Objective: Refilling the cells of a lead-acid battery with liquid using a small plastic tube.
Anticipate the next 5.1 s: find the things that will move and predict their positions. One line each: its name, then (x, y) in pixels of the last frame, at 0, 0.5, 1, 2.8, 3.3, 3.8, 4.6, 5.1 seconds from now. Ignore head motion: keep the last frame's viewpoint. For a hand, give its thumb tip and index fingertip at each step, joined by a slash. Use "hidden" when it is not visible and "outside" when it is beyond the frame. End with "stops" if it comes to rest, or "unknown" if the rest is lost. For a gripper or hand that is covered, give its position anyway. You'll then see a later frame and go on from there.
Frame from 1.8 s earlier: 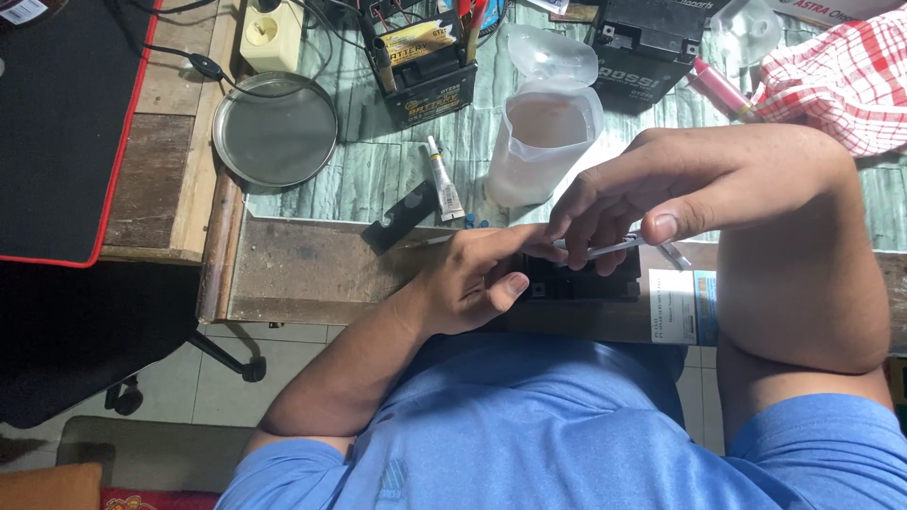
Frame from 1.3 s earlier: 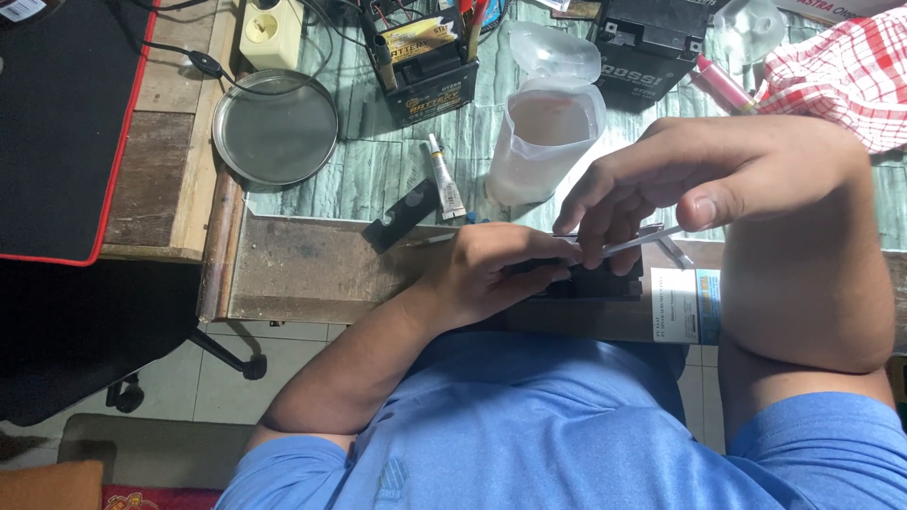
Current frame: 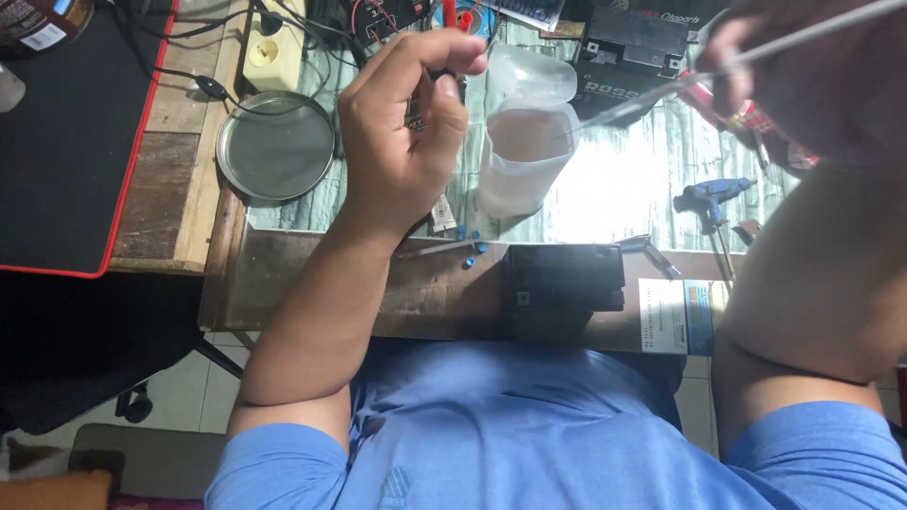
small clear plastic syringe: (723, 68) (648, 71) (639, 79) (767, 194) (585, 253) (552, 259) (550, 253) (556, 262)
left hand: (456, 80)/(484, 53) (453, 100)/(471, 95) (457, 104)/(477, 98) (429, 169)/(464, 168) (481, 236)/(490, 244) (510, 251)/(522, 252) (549, 280)/(554, 257) (553, 284)/(554, 261)
right hand: (897, 58)/(788, 7) outside/(660, 47) (731, 5)/(671, 35) (824, 184)/(808, 211) (585, 256)/(607, 239) (554, 271)/(560, 252) (554, 275)/(554, 256) (558, 275)/(562, 255)

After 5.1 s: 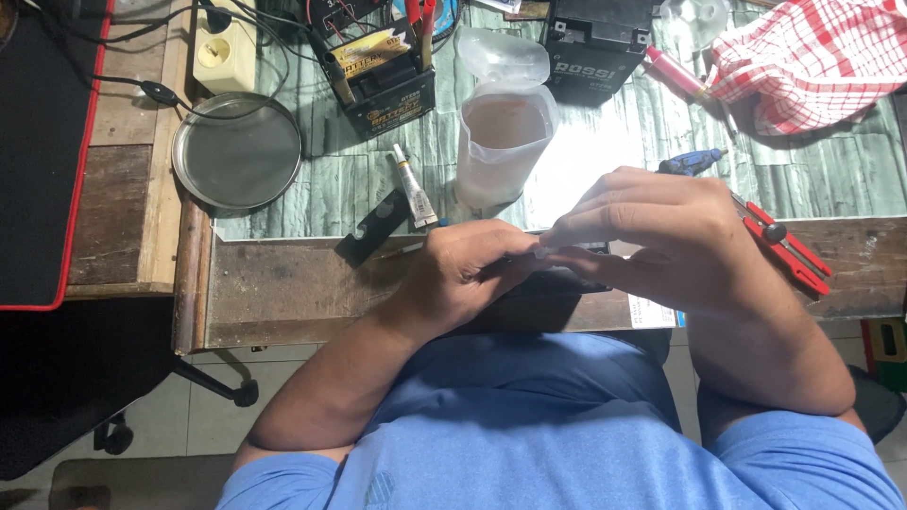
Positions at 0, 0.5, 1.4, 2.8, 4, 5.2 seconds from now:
small clear plastic syringe: (544, 248) (553, 246) (568, 234) (548, 244) stops
left hand: (543, 271)/(542, 247) (540, 265)/(547, 246) (541, 271)/(548, 242) (536, 265)/(542, 226) (535, 262)/(544, 227) (534, 259)/(550, 227)
right hand: (548, 262)/(551, 240) (559, 238)/(576, 221) (565, 226)/(602, 204) (554, 271)/(576, 195) (552, 263)/(578, 207) (542, 256)/(567, 197)

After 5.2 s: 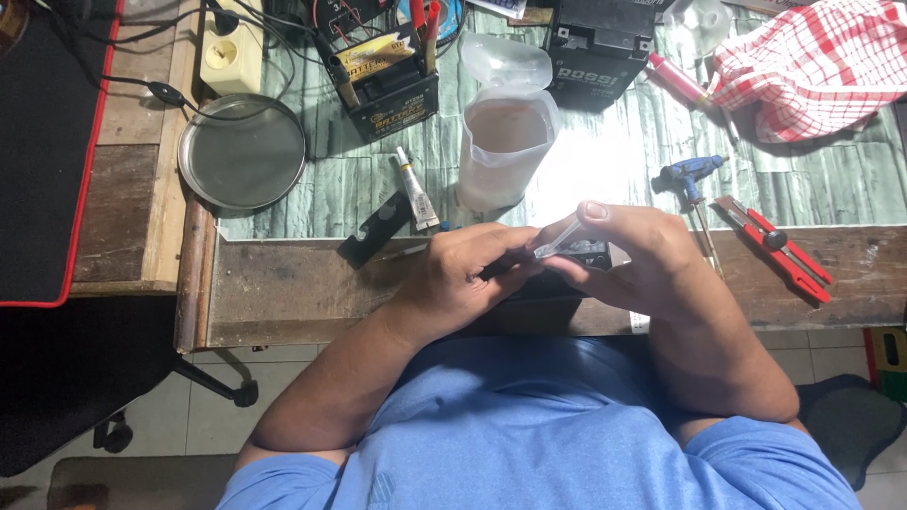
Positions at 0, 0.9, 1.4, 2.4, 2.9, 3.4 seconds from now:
small clear plastic syringe: (553, 245) (552, 245) (550, 252) (567, 241) (633, 173) (559, 32)
left hand: (535, 263)/(551, 231) (535, 269)/(550, 231) (533, 268)/(546, 228) (474, 248)/(501, 220) (442, 229)/(459, 213) (472, 85)/(487, 55)
right hand: (543, 260)/(568, 202) (535, 258)/(573, 201) (542, 267)/(578, 211) (551, 262)/(620, 184) (609, 177)/(741, 85) outside

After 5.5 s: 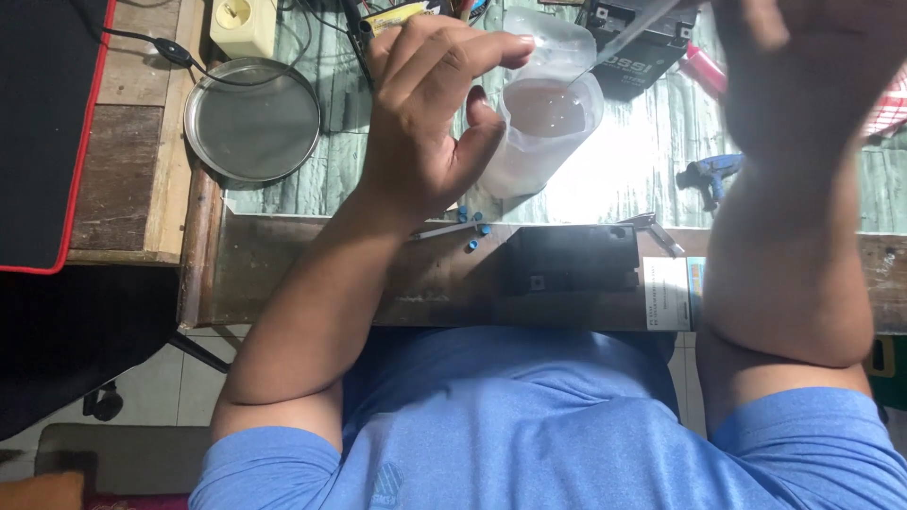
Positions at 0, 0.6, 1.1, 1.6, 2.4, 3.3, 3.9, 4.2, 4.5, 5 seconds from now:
small clear plastic syringe: (641, 24) (614, 224) (607, 231) (580, 242) (579, 251) (589, 256) (597, 253) (596, 249) (596, 246) (600, 242)
left hand: (477, 100)/(524, 52) (530, 225)/(561, 219) (506, 221)/(538, 220) (527, 239)/(562, 234) (575, 265)/(587, 245) (574, 264)/(587, 251) (574, 262)/(587, 249) (571, 261)/(580, 247) (564, 256)/(575, 228) (558, 256)/(570, 232)
right hand: outside/(772, 41) (617, 239)/(637, 216) (608, 245)/(619, 225) (589, 268)/(591, 254) (588, 267)/(590, 253) (598, 260)/(623, 239) (611, 253)/(645, 231) (610, 248)/(645, 225) (608, 248)/(641, 221) (612, 242)/(653, 215)

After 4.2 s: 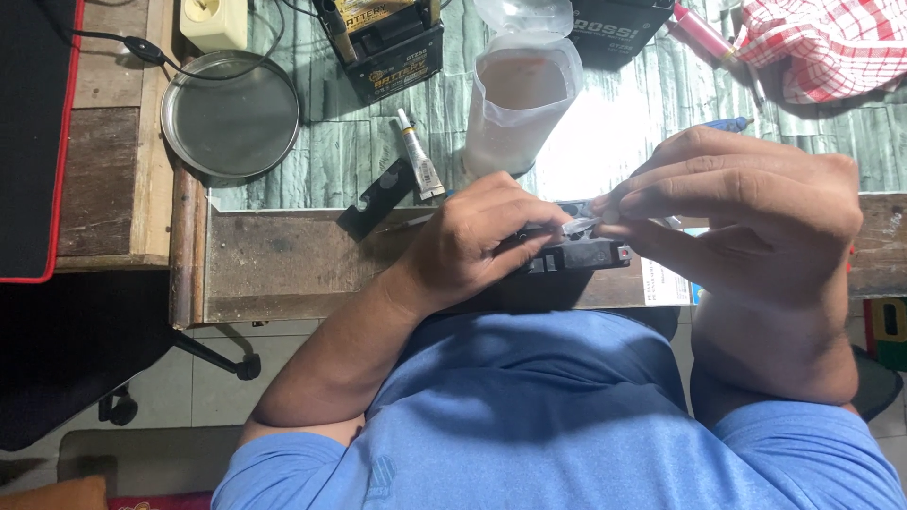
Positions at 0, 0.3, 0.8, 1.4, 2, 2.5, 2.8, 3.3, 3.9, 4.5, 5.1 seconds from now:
small clear plastic syringe: (580, 224) (580, 220) (584, 216) (587, 212) (568, 221) (562, 224) (600, 211) (591, 209) (593, 217) (585, 217) (602, 211)
left hand: (557, 239)/(566, 224) (551, 234)/(559, 204) (545, 235)/(555, 209) (548, 235)/(552, 207) (492, 210)/(524, 184) (493, 208)/(524, 184) (490, 209)/(524, 187) (493, 209)/(525, 189) (561, 242)/(558, 208) (553, 236)/(556, 207) (555, 236)/(552, 217)
right hand: (591, 221)/(625, 194) (589, 221)/(620, 189) (592, 214)/(632, 183) (597, 195)/(628, 182) (573, 241)/(627, 183) (565, 231)/(572, 221) (601, 217)/(624, 197) (578, 217)/(616, 191) (595, 227)/(616, 197) (586, 215)/(616, 209) (629, 214)/(700, 174)

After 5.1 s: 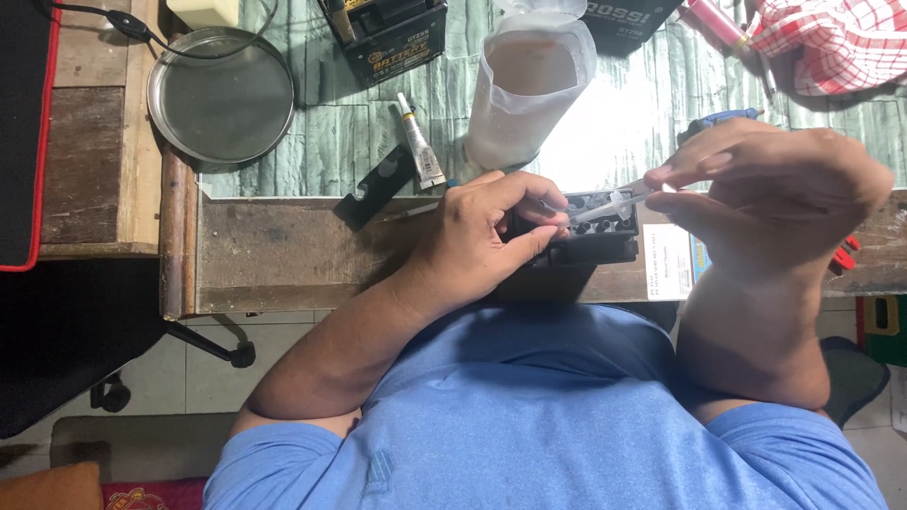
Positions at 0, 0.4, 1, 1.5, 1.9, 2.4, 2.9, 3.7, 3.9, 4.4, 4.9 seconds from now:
small clear plastic syringe: (614, 205) (619, 203) (621, 201) (614, 203) (612, 206) (605, 208) (601, 200) (549, 217) stops
left hand: (563, 230)/(561, 210) (560, 230)/(557, 211) (560, 230)/(553, 210) (566, 233)/(559, 191) (548, 241)/(548, 191) (547, 237)/(546, 196) (518, 215)/(537, 189) (513, 204)/(520, 189) (510, 204)/(516, 188) (518, 209)/(521, 192) (528, 213)/(526, 198)
right hand: (642, 209)/(720, 168) (675, 177)/(770, 152) (801, 148)/(764, 142) (604, 223)/(702, 162) (610, 222)/(725, 168) (597, 217)/(631, 197) (586, 222)/(645, 179) (554, 226)/(561, 202) (550, 226)/(550, 203) (559, 226)/(554, 203) (555, 237)/(554, 206)

